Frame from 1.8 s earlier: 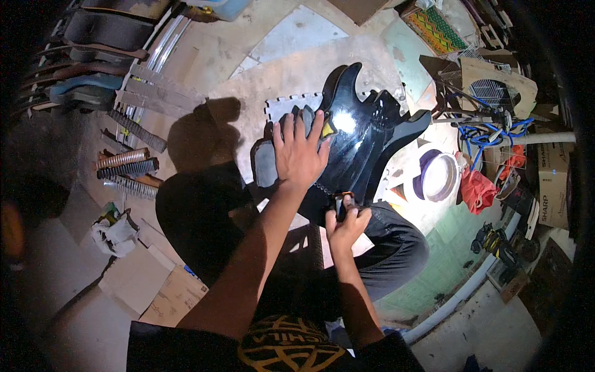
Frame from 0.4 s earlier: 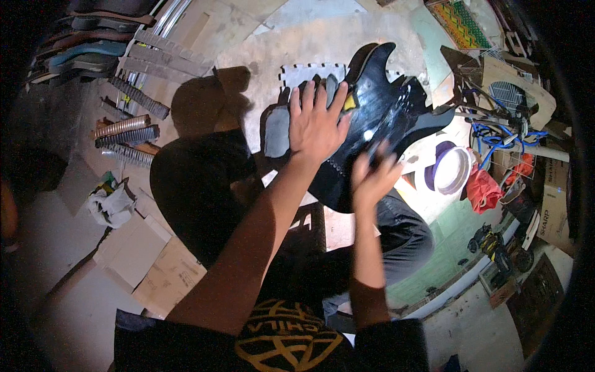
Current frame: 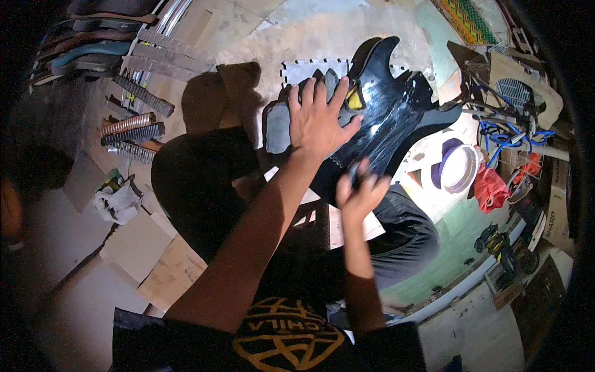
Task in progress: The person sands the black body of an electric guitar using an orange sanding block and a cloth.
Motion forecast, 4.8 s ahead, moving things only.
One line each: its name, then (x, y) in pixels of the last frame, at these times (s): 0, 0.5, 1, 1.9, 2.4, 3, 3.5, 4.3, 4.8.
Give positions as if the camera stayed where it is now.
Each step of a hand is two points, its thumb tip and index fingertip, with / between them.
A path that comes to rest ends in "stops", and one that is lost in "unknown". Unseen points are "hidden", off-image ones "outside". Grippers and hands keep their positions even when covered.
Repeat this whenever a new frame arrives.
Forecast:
orange sanding block: (358, 175) (379, 142) (448, 112) (409, 111) (365, 179) (396, 149) (411, 115) (397, 126) (438, 104)
right hand: (347, 172)/(365, 165) (366, 143)/(385, 133) (437, 109)/(450, 109) (396, 115)/(415, 109) (355, 180)/(371, 173) (382, 146)/(401, 140) (404, 115)/(421, 114) (383, 130)/(408, 124) (423, 102)/(440, 108)

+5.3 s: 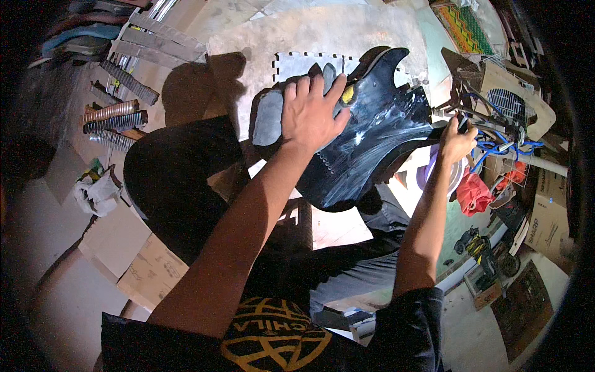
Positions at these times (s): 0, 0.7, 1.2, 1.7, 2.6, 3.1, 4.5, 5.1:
orange sanding block: (461, 124) (408, 134) (413, 124) (395, 111) (407, 118) (378, 139) (327, 193) (394, 132)
right hand: (454, 117)/(465, 125) (397, 131)/(413, 125) (398, 123)/(419, 125) (381, 113)/(401, 109) (389, 123)/(409, 123) (364, 143)/(383, 135) (319, 193)/(336, 184) (383, 131)/(403, 133)

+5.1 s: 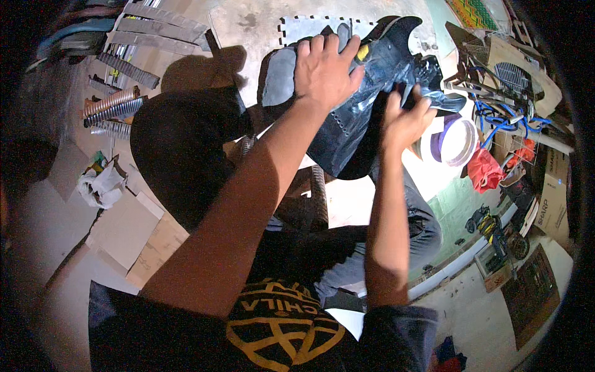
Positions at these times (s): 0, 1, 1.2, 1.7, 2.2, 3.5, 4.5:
orange sanding block: (408, 97) (345, 146) (389, 109) (400, 88) (403, 95) (438, 190) (439, 180)
grey and yellow cloth: (338, 50) (338, 48) (338, 49) (337, 47) (339, 46) (342, 54) (332, 133)
left hand: (359, 68)/(355, 41) (358, 70)/(354, 41) (358, 69)/(355, 40) (356, 69)/(354, 42) (355, 66)/(353, 40) (344, 61)/(336, 42) (330, 157)/(348, 146)
right hand: (397, 96)/(417, 98) (338, 147)/(354, 138) (381, 112)/(393, 111) (390, 92)/(407, 81) (387, 97)/(405, 91) (454, 193)/(448, 174) (454, 182)/(450, 165)

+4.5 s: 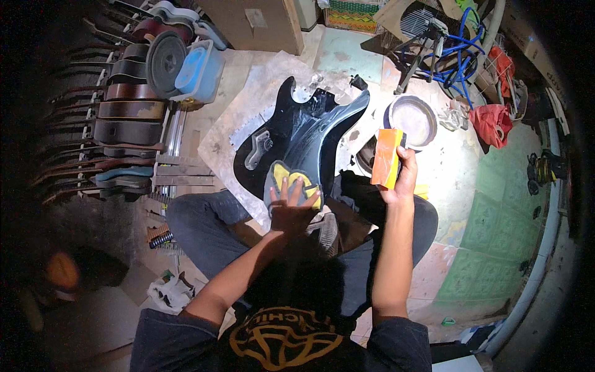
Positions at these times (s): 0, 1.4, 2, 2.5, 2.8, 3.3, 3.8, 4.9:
orange sanding block: (388, 159) (388, 167) (391, 170) (353, 162) (323, 163) (378, 156) (381, 149) (378, 156)
grey and yellow cloth: (292, 188) (346, 106) (360, 86) (364, 79) (344, 56) (237, 123) (233, 157) (233, 157)
left hand: (313, 209)/(319, 193) (349, 134)/(368, 118) (360, 107)/(369, 91) (362, 91)/(364, 79) (341, 70)/(345, 55) (247, 125)/(226, 115) (326, 229)/(320, 195) (360, 123)/(366, 106)
right hand: (400, 148)/(387, 139) (404, 155)/(395, 132) (403, 161)/(392, 135) (354, 160)/(348, 138) (325, 177)/(323, 139) (381, 143)/(385, 119) (386, 138)/(385, 121) (383, 143)/(383, 124)

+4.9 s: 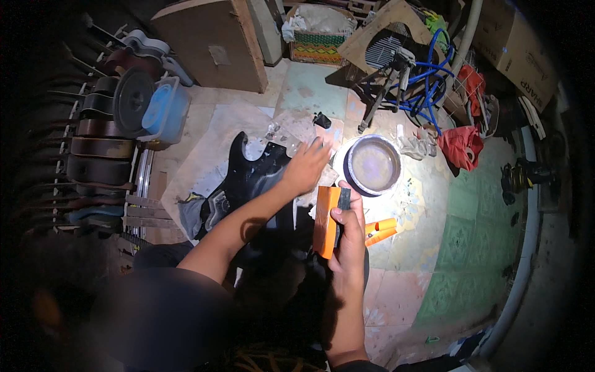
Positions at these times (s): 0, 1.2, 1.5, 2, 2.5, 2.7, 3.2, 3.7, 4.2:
orange sanding block: (330, 220) (337, 216) (337, 215) (333, 214) (337, 210) (325, 213) (334, 214) (333, 214) (322, 216)
grey and yellow cloth: (191, 214) (191, 214) (191, 214) (191, 214) (192, 209) (183, 212) (258, 225) (261, 183) (251, 198)
left hand: (321, 171)/(328, 152) (294, 240)/(298, 219) (279, 239)/(285, 215) (280, 260)/(289, 236) (205, 192)/(184, 180) (191, 218)/(181, 212) (275, 242)/(276, 218) (282, 198)/(286, 177) (279, 213)/(283, 192)
right hand: (334, 209)/(338, 184) (344, 204)/(347, 180) (341, 204)/(343, 180) (335, 202)/(338, 180) (340, 200)/(341, 177) (331, 200)/(329, 183) (337, 205)/(339, 179) (335, 205)/(339, 178) (321, 206)/(327, 180)

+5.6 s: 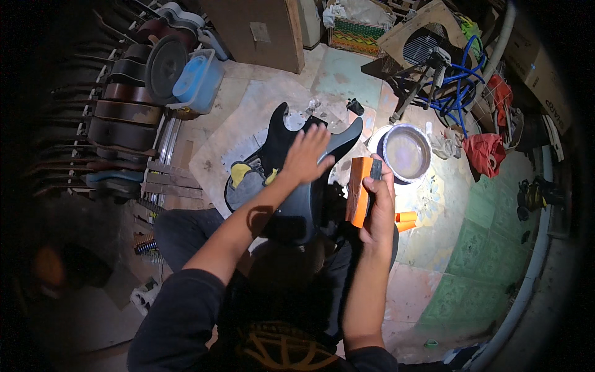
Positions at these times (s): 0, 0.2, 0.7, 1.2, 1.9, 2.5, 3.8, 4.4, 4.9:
orange sanding block: (362, 191) (364, 191) (376, 197) (373, 194) (359, 184) (362, 183) (367, 190) (369, 192) (375, 183)
left hand: (330, 158)/(326, 130) (332, 150)/(322, 125) (339, 178)/(339, 152) (340, 153)/(335, 126) (310, 155)/(295, 131) (291, 215)/(279, 184) (327, 202)/(323, 168) (370, 127)/(368, 105) (311, 269)/(323, 246)
right hand: (365, 179)/(371, 156) (369, 179)/(372, 157) (385, 186)/(384, 162) (382, 182)/(382, 158) (363, 172)/(366, 155) (364, 173)/(366, 155) (375, 178)/(378, 157) (379, 180)/(383, 159) (384, 171)/(383, 157)

